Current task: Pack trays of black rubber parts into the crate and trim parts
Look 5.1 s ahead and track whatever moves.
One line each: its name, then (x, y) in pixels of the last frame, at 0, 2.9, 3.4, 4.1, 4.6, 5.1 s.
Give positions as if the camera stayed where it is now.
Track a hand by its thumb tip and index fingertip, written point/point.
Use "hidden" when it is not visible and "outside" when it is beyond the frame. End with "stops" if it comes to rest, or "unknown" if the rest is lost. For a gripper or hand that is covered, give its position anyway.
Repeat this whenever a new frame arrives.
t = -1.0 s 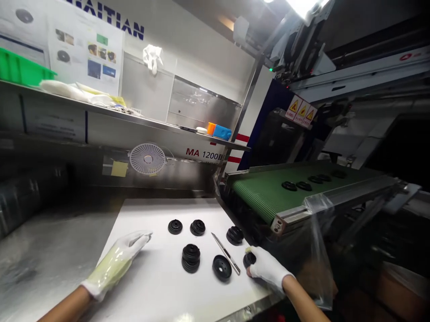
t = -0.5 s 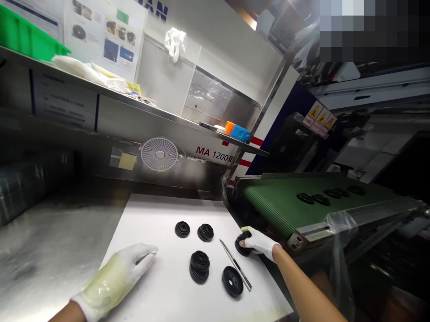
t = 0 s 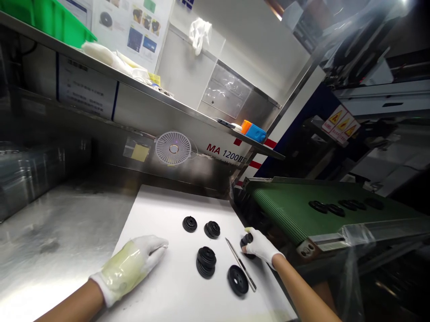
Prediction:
stack of black rubber discs: (247, 242) (280, 288) (279, 281) stops
black rubber disc: (237, 280) (237, 280) (237, 280) (232, 273) (209, 239) (169, 247)
left hand: (168, 248)/(169, 252) (285, 307)/(294, 281) (298, 307)/(294, 259) (198, 233)/(200, 225) (213, 269)/(214, 215) (170, 244)/(177, 233)
right hand: (246, 250)/(245, 230) (291, 297)/(283, 272) (323, 310)/(315, 286) (240, 289)/(227, 260) (211, 237)/(203, 233) (204, 290)/(195, 248)

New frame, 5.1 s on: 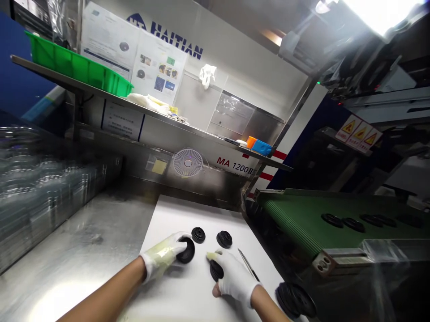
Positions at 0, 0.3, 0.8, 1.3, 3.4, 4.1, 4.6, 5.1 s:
utility knife: (248, 264) (248, 264) (248, 264) (248, 264) (248, 264) (248, 264) (248, 259) (246, 225)
stack of black rubber discs: (216, 269) (222, 260) (221, 277) (220, 274) hidden (230, 286) (266, 303) (265, 298)
black rubber disc: (186, 250) (185, 265) (181, 258) (181, 258) hidden hidden hidden hidden
left hand: (188, 245)/(193, 237) (192, 253)/(194, 257) unknown
right hand: (218, 294)/(209, 254) (226, 265)/(220, 246) (233, 248)/(227, 244) (218, 284)/(213, 252) (193, 248)/(191, 233) (252, 304)/(237, 269) (262, 252)/(263, 255) (256, 235)/(255, 238)

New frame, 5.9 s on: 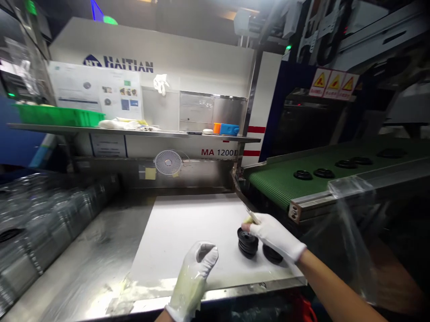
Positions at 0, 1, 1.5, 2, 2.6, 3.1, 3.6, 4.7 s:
utility knife: (254, 217) (276, 316) (232, 264) (206, 232) (180, 263) (175, 268) (175, 265) (149, 315)
black rubber disc: (247, 235) (249, 243) (215, 246) (185, 249) (150, 255) (153, 252) (154, 249) (132, 241)
left hand: (214, 246)/(216, 249) outside/(190, 286) unknown
right hand: (243, 226)/(244, 231) outside/(268, 319) unknown

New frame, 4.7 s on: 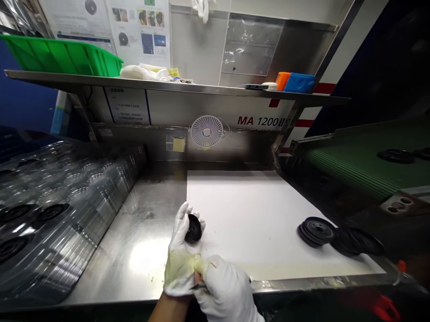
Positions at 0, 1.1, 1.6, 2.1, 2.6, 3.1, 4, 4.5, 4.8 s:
utility knife: (200, 283) (231, 255) (228, 264) (232, 254) (229, 260) (226, 264) (232, 261) (232, 263) (229, 267)
black rubber disc: (193, 229) (220, 260) (220, 257) (220, 252) (218, 251) (220, 250) (222, 256) (222, 261) (220, 259)
left hand: (186, 217)/(184, 205) (217, 229)/(218, 228) (213, 232)/(214, 225) (214, 229)/(218, 222) (213, 233)/(214, 220) (213, 227)/(214, 222) (214, 232)/(217, 225) (216, 236)/(219, 228) (212, 235)/(213, 225)
right hand: (201, 272)/(198, 277) (236, 258)/(234, 268) (233, 266)/(230, 278) (236, 257)/(231, 263) (233, 259)/(226, 261) (233, 265)/(228, 275) (236, 264)/(230, 270) (237, 266)/(231, 270) (235, 269)/(231, 280)

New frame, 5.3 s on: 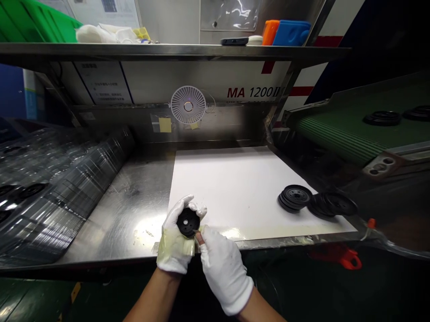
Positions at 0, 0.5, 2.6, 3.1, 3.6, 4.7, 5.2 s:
utility knife: (198, 233) (200, 228) hidden (275, 240) (389, 312) (268, 254) (268, 253)
black rubber disc: (188, 222) (189, 218) (207, 208) (213, 221) (212, 262) stops
left hand: (184, 202)/(190, 199) (184, 204)/(190, 193) (201, 183)/(209, 184) (203, 204)/(210, 192) (202, 233)/(213, 224) (200, 225)/(225, 243) (203, 225)/(228, 247)

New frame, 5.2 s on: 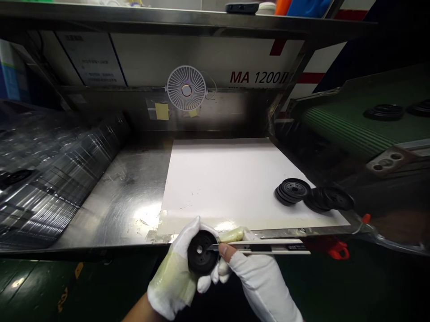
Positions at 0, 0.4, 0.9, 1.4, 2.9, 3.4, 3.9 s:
utility knife: (261, 247) (277, 244) (270, 262) (271, 262) outside (356, 174) (236, 206)
black rubber disc: (203, 252) (198, 240) (204, 253) (205, 253) hidden (111, 199) (99, 212)
black rubber disc: (294, 188) (294, 188) (294, 188) (294, 188) (294, 188) (262, 204) (236, 218)
left hand: (196, 216)/(221, 239) (213, 245)/(214, 229) (215, 246)/(220, 239) (219, 248)/(223, 243) unknown
right hand: (219, 243)/(222, 274) (247, 232)/(247, 237) (227, 250)/(233, 250) (230, 249)/(234, 251) outside unknown

